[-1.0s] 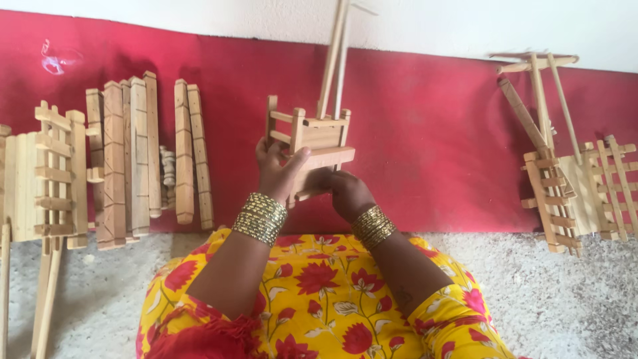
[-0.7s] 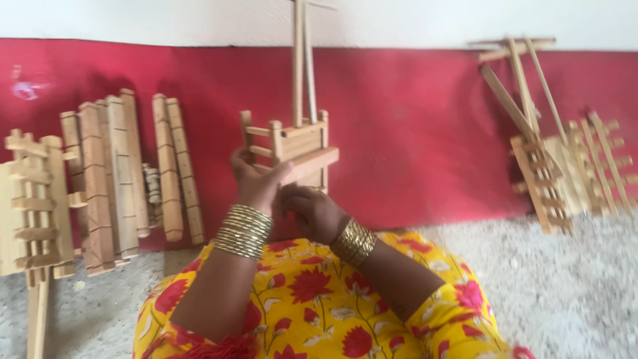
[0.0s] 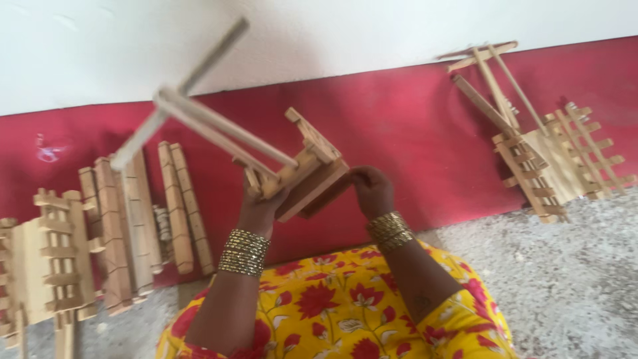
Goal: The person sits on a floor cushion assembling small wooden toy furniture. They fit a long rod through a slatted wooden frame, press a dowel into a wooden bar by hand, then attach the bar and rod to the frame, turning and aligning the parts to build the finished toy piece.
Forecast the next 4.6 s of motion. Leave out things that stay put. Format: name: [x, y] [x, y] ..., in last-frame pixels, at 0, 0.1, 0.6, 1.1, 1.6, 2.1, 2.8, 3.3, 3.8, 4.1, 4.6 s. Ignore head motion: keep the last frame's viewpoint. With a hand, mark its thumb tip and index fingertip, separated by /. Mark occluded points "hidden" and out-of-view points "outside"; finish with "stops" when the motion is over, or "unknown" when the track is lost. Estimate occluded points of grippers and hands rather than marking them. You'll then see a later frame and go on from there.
wooden toy cart with slatted sides and long yoke pole: [294, 172] [299, 182] [295, 180] [292, 186] [293, 186] [292, 185] [288, 188] [296, 191] stops
left hand: [285, 192]/[258, 160] [290, 199]/[265, 163] [287, 193]/[253, 180] [283, 184]/[249, 178] [301, 190]/[258, 182] [295, 186]/[254, 182] [291, 192]/[252, 185] [298, 194]/[250, 182] [305, 194]/[253, 176] [312, 193]/[257, 170] [308, 194]/[258, 173]
right hand: [354, 178]/[352, 174] [352, 176]/[347, 172] [336, 180]/[331, 177] [329, 184]/[326, 184] [324, 184]/[323, 183] [326, 180]/[326, 179] [327, 176]/[326, 177] [332, 174]/[331, 176] [322, 186]/[322, 188] [331, 174]/[329, 176] [336, 169]/[337, 171]

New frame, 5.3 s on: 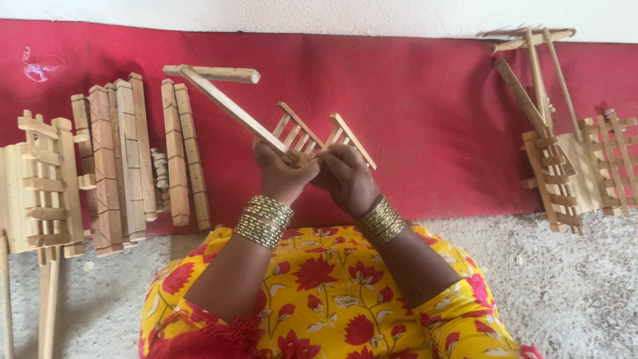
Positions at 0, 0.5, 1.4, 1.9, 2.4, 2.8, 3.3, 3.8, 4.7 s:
wooden toy cart with slatted sides and long yoke pole: [304, 155] [312, 157] [307, 151] [302, 144] [299, 150] [296, 153] [296, 151] [299, 150] [321, 151]
left hand: [316, 160]/[265, 129] [322, 165]/[281, 133] [338, 166]/[276, 114] [319, 168]/[276, 118] [288, 159]/[277, 137] [272, 156]/[260, 141] [274, 156]/[263, 149] [282, 152]/[281, 149] [310, 156]/[303, 145]
right hand: [319, 169]/[324, 157] [344, 149]/[340, 148] [345, 157]/[343, 149] [348, 150]/[345, 150] [340, 156]/[336, 154] [339, 186]/[338, 161] [303, 203]/[306, 174] [330, 190]/[325, 181] [331, 157]/[330, 153]

